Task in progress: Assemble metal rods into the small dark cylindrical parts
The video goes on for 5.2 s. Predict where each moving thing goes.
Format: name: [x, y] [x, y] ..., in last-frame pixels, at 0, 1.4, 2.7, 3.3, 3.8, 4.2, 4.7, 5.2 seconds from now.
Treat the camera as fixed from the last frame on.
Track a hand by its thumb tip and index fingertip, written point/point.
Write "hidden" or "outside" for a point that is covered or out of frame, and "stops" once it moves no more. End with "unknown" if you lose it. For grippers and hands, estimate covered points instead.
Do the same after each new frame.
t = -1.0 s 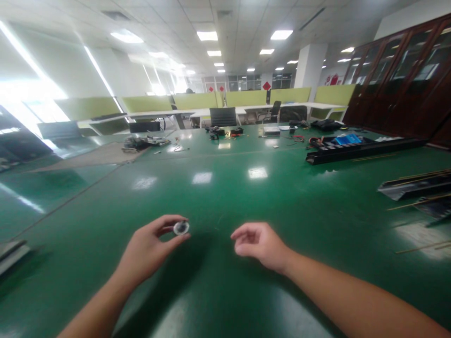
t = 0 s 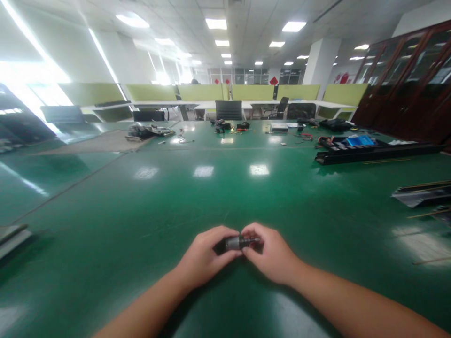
left hand: [239, 252]/[240, 240] [238, 250]/[239, 237] [235, 249]/[237, 237] [234, 248]/[236, 236] [233, 247]/[235, 234] stops

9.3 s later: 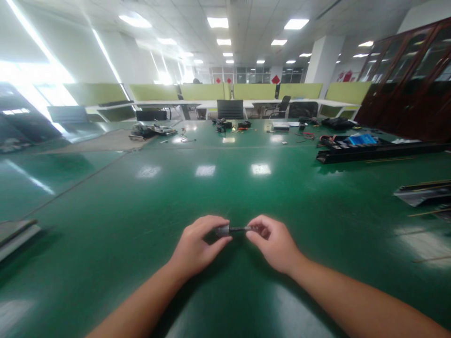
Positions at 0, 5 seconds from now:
right hand: [249, 233]/[247, 231] [235, 269]/[229, 274]

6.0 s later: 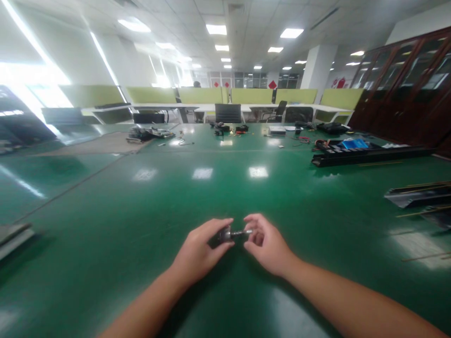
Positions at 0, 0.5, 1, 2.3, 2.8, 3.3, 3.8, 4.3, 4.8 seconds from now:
small dark cylindrical part with metal rod: [230, 235] [234, 240] stops
left hand: [229, 242]/[233, 225] [235, 247]/[237, 236] stops
right hand: [247, 246]/[244, 224] [247, 248]/[240, 234] [246, 246]/[240, 239] [243, 247]/[238, 243] [243, 248]/[239, 244] stops

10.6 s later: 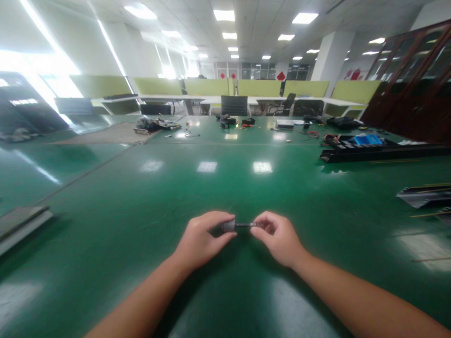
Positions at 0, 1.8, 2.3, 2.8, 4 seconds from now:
small dark cylindrical part with metal rod: [233, 225] [121, 221] [102, 231] [56, 255] [56, 255]
left hand: [233, 233]/[235, 220] [132, 226]/[128, 222] unknown
right hand: [253, 229]/[253, 229] [262, 217]/[258, 233] [266, 212]/[262, 228] [243, 250]/[239, 248] [239, 258]/[230, 253]

